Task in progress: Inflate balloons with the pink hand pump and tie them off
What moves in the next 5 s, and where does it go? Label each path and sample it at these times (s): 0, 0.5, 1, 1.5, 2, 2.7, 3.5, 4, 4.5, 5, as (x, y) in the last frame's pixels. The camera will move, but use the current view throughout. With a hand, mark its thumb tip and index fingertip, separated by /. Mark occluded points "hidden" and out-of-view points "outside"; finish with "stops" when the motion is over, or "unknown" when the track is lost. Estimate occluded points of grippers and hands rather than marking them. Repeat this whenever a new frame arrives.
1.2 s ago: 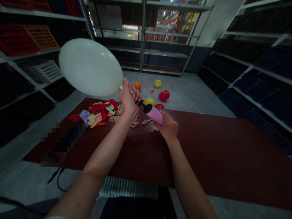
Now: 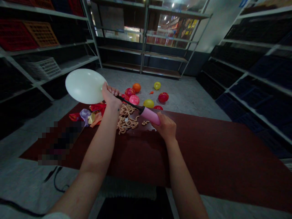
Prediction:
pale green balloon: (86, 86) (85, 78) (115, 83) (94, 83) (67, 64) (107, 84) (60, 55) (113, 71) (112, 75) (64, 70)
left hand: (106, 82)/(109, 91) (110, 80)/(112, 91) (134, 85)/(136, 98) (116, 81)/(118, 93) (104, 68)/(107, 85) (130, 85)/(131, 97) (100, 68)/(104, 84) (135, 79)/(135, 96) (132, 84)/(138, 86) (98, 71)/(104, 86)

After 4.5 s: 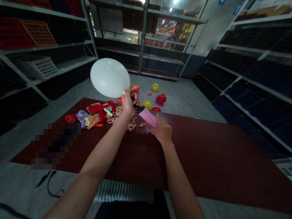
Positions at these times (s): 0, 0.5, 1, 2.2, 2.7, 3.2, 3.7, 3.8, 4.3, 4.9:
pale green balloon: (110, 77) (61, 71) (75, 67) (66, 78) (84, 75) (104, 85) (75, 80) (65, 78) (63, 65) (101, 83)
pink hand pump: (146, 115) (145, 116) (149, 117) (146, 116) (147, 117) (147, 115) (147, 115) (147, 116) (151, 118) (149, 116)
left hand: (130, 86)/(136, 89) (96, 73)/(102, 88) (109, 72)/(116, 90) (98, 78)/(101, 90) (107, 76)/(116, 90) (123, 83)/(131, 97) (105, 79)/(110, 91) (99, 76)/(104, 89) (103, 72)/(109, 89) (128, 87)/(131, 99)
right hand: (148, 123)/(154, 117) (148, 122)/(154, 116) (151, 123)/(155, 117) (149, 123)/(154, 116) (150, 124)/(156, 117) (149, 123)/(155, 116) (150, 122)/(156, 115) (151, 121)/(156, 115) (154, 124)/(158, 117) (151, 122)/(156, 117)

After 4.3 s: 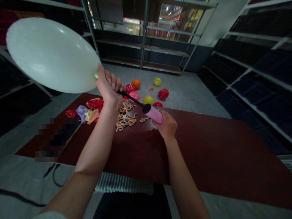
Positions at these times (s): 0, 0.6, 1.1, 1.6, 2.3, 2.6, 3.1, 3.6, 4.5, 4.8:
pale green balloon: (53, 55) (98, 76) (76, 72) (38, 49) (91, 59) (97, 70) (53, 63) (55, 55) (87, 66) (63, 63)
left hand: (99, 63)/(106, 82) (127, 80)/(131, 93) (111, 74)/(114, 86) (95, 63)/(103, 81) (132, 78)/(135, 94) (126, 79)/(128, 91) (98, 65)/(101, 82) (102, 64)/(109, 83) (123, 77)/(125, 89) (105, 70)/(109, 84)

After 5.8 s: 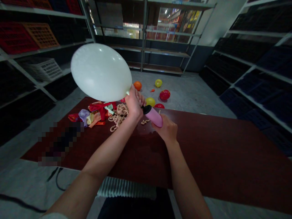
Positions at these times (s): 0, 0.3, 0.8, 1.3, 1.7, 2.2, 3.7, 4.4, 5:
pale green balloon: (101, 72) (97, 78) (68, 69) (26, 51) (94, 69) (95, 76) (94, 74) (60, 68) (37, 52)
left hand: (128, 79)/(134, 97) (125, 80)/(131, 96) (107, 72)/(112, 89) (86, 62)/(95, 84) (126, 76)/(131, 94) (125, 82)/(128, 94) (130, 84)/(132, 97) (105, 72)/(112, 88) (90, 65)/(100, 85)

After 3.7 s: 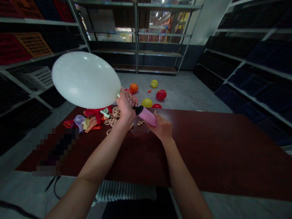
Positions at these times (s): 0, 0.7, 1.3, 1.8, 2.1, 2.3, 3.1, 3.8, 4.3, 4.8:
pale green balloon: (86, 80) (51, 75) (26, 62) (96, 80) (83, 82) (67, 68) (31, 58) (84, 79) (28, 60) (33, 66)
left hand: (123, 87)/(126, 99) (98, 77)/(105, 92) (81, 71)/(92, 90) (123, 85)/(128, 99) (121, 85)/(125, 98) (115, 82)/(118, 94) (74, 66)/(88, 88) (122, 86)/(124, 98) (88, 72)/(94, 90) (83, 70)/(95, 90)

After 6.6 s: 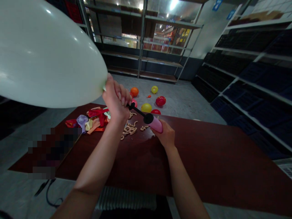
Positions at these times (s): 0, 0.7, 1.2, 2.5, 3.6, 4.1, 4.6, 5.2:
pale green balloon: (48, 55) (104, 89) (49, 75) (94, 72) (83, 109) (55, 101) (5, 71) (92, 64)
pink hand pump: (153, 122) (148, 119) (149, 121) (147, 125) (145, 132) (141, 136) (142, 137) (153, 134)
left hand: (108, 69)/(116, 95) (129, 93)/(130, 102) (102, 80)/(106, 93) (125, 89)/(123, 99) (118, 109)/(123, 119) (113, 110)/(115, 120) (90, 85)/(93, 101) (142, 96)/(142, 112)
right hand: (151, 127)/(157, 121) (148, 127)/(153, 121) (150, 128)/(156, 120) (152, 126)/(146, 132) (147, 139)/(152, 131) (145, 142)/(150, 136) (144, 142)/(149, 135) (149, 139)/(155, 134)

